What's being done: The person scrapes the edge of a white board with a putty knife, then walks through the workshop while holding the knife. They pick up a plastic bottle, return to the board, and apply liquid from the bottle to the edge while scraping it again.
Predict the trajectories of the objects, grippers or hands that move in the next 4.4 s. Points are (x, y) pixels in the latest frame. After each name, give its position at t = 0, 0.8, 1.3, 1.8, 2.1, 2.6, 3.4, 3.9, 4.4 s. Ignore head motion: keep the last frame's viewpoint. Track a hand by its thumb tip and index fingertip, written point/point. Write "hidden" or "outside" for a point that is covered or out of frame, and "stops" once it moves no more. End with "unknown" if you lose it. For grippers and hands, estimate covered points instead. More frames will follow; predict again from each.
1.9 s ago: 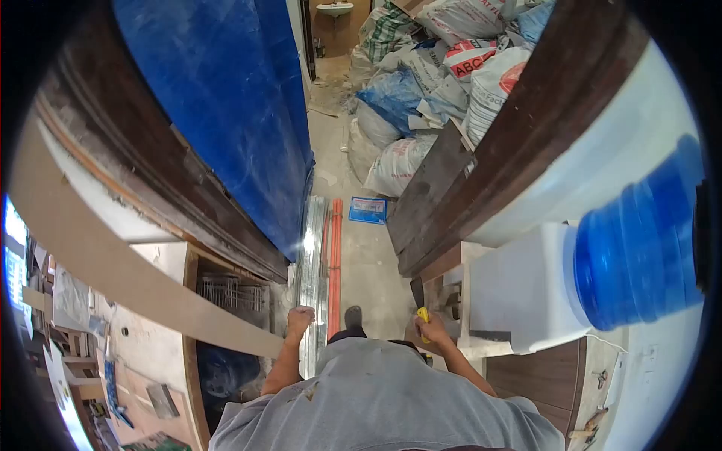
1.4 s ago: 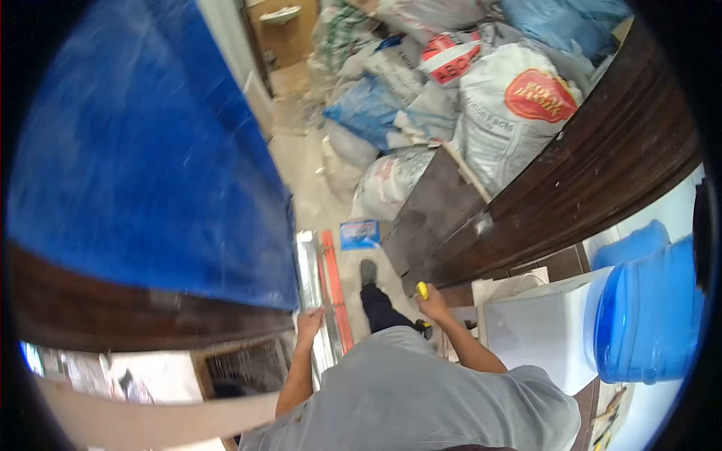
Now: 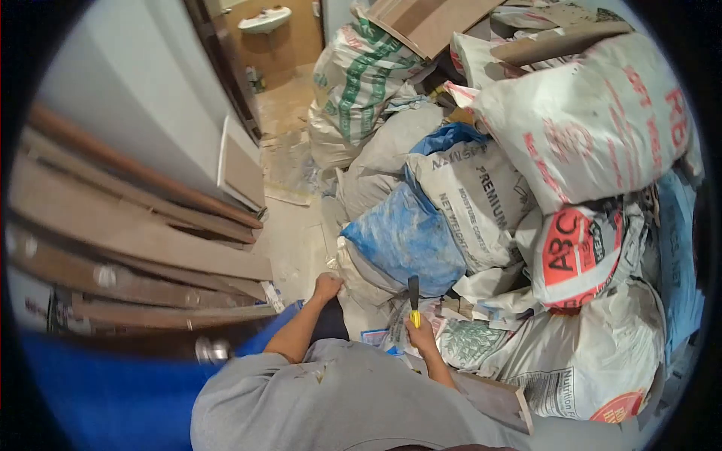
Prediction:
putty knife with yellow handle: (415, 309) (449, 258) (467, 225) (461, 221) (458, 219) (456, 245) (402, 422) outside outside
left hand: (343, 279)/(338, 287) (304, 260)/(304, 258) (288, 269)/(287, 276) (286, 256)/(287, 266) (284, 264)/(286, 273) (293, 261)/(295, 271) (346, 271)/(339, 273) (439, 372)/(433, 365) outside
right hand: (406, 319)/(407, 317) (452, 234)/(469, 236) (452, 219)/(468, 222) (435, 202)/(449, 207) (438, 216)/(449, 224) (442, 257)/(448, 260) (392, 421)/(390, 426) (375, 450)/(367, 449) (342, 449)/(335, 447)

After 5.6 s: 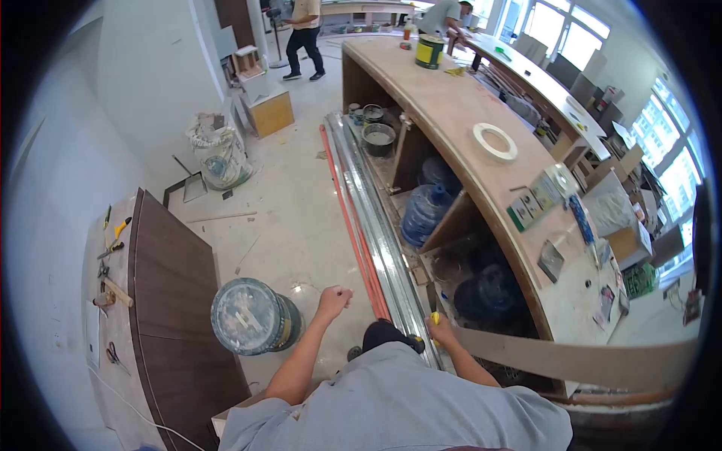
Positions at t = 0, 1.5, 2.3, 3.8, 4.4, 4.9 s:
putty knife with yellow handle: (434, 311) hidden (289, 121) (326, 88) (328, 48) (364, 40)
left hand: (352, 291)/(349, 300) (237, 126)/(235, 132) (226, 140)/(229, 145) (295, 61)/(292, 65) (306, 55)/(304, 58) (320, 48)/(318, 49)
right hand: (425, 319)/(428, 322) (295, 127)/(300, 131) (290, 121)/(295, 122) (323, 89)/(326, 91) (326, 47)/(330, 49) (362, 39)/(365, 42)

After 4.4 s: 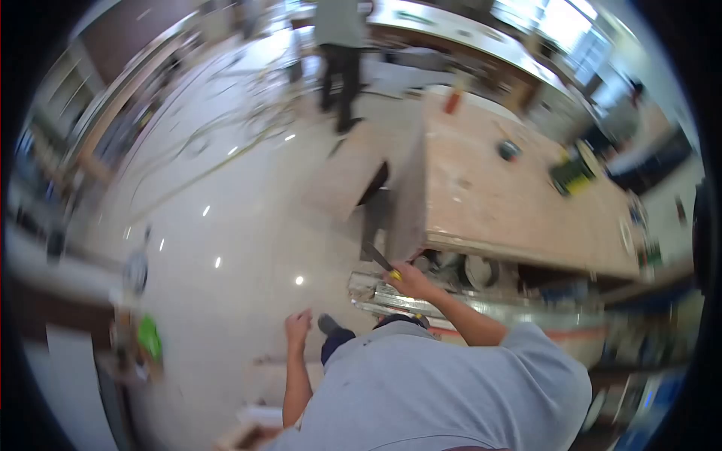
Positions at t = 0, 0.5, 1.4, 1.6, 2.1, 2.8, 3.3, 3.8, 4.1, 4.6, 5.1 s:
putty knife with yellow handle: (389, 268) (451, 184) (545, 132) (552, 119) (557, 117) (526, 93) (497, 104) (500, 114) (486, 109) (388, 88) (381, 128)
clear plastic bottle with black cap: (513, 99) (513, 99) (513, 99) (513, 99) (513, 99) (489, 99) (465, 115) (468, 121) (455, 115) (367, 114) (333, 140)
left hand: (309, 310)/(312, 317) (273, 251)/(273, 257) (274, 176)/(273, 181) (269, 171)/(267, 176) (263, 174)/(261, 178) (329, 150)/(326, 154) (353, 145)/(352, 148) (345, 142)/(343, 144) (355, 136)/(353, 137) (367, 128)/(368, 111) (338, 139)/(332, 128)
right hand: (390, 276)/(395, 268) (441, 184)/(447, 185) (531, 125)/(538, 131) (536, 114)/(548, 121) (543, 111)/(556, 120) (510, 97)/(514, 101) (480, 108)/(487, 105) (484, 117)/(491, 113) (468, 112)/(475, 106) (370, 97)/(375, 90) (373, 128)/(380, 125)

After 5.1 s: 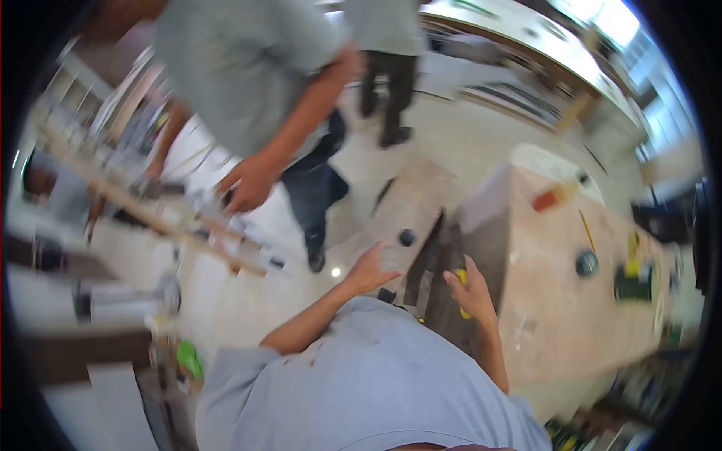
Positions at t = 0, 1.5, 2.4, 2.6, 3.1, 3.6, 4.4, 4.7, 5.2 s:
putty knife with yellow handle: (460, 271) (264, 347) (196, 343) (179, 349) (168, 345) (129, 360) (82, 370) (78, 365) (79, 363)
clear plastic bottle with black cap: (391, 255) (210, 362) (190, 427) (178, 433) (149, 425) (138, 425) (110, 405) (105, 396) (100, 387)
left hand: (401, 274)/(392, 245) (217, 380)/(203, 374) (182, 428)/(183, 434) (170, 432)/(172, 437) (140, 420)/(143, 425) (129, 418)/(132, 425) (107, 407)/(106, 409) (101, 396)/(100, 399) (97, 389)/(96, 391)
right hand: (451, 274)/(459, 260) (269, 353)/(271, 350) (198, 347)/(199, 342) (182, 353)/(183, 347) (169, 349)/(170, 343) (130, 362)/(131, 358) (83, 371)/(82, 367) (77, 365)/(77, 361) (79, 362)/(78, 359)

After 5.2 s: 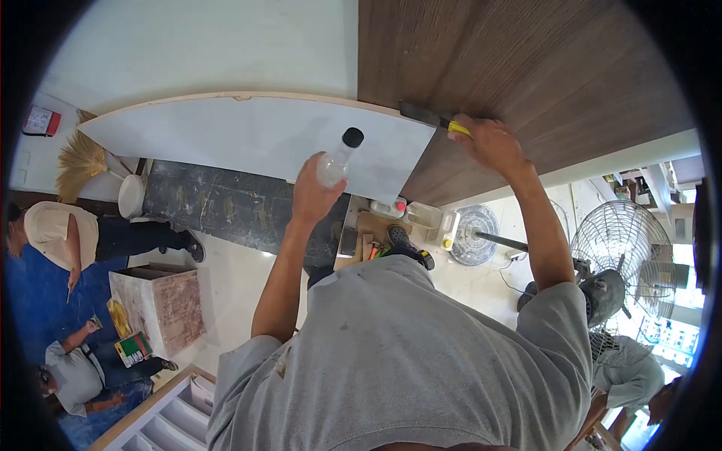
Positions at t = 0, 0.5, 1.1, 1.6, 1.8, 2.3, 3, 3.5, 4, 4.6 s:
putty knife with yellow handle: (446, 124) (447, 125) (441, 127) (438, 140) (457, 149) (459, 152) (427, 144) (420, 142) stops
clear plastic bottle with black cap: (337, 160) (344, 138) (360, 119) (351, 138) (348, 151) (347, 153) (347, 153) (343, 131) (335, 130) (339, 122)
long white board: (250, 135) (250, 135) (251, 138) (242, 141) (242, 146) (245, 150) (247, 149) stops
left hand: (343, 180)/(325, 154) (348, 159)/(330, 132) (357, 140)/(343, 112) (348, 153)/(341, 123) (345, 162)/(339, 135) (346, 164)/(339, 135) (349, 165)/(341, 138) (326, 148)/(323, 117) (321, 140)/(328, 114) (325, 117)/(334, 103)
right hand: (455, 136)/(460, 124) (459, 141)/(463, 126) (447, 146)/(455, 125) (443, 155)/(449, 137) (467, 161)/(466, 144) (472, 164)/(471, 146) (444, 152)/(442, 137) (451, 155)/(449, 145) (455, 153)/(450, 140) (455, 154)/(444, 131)

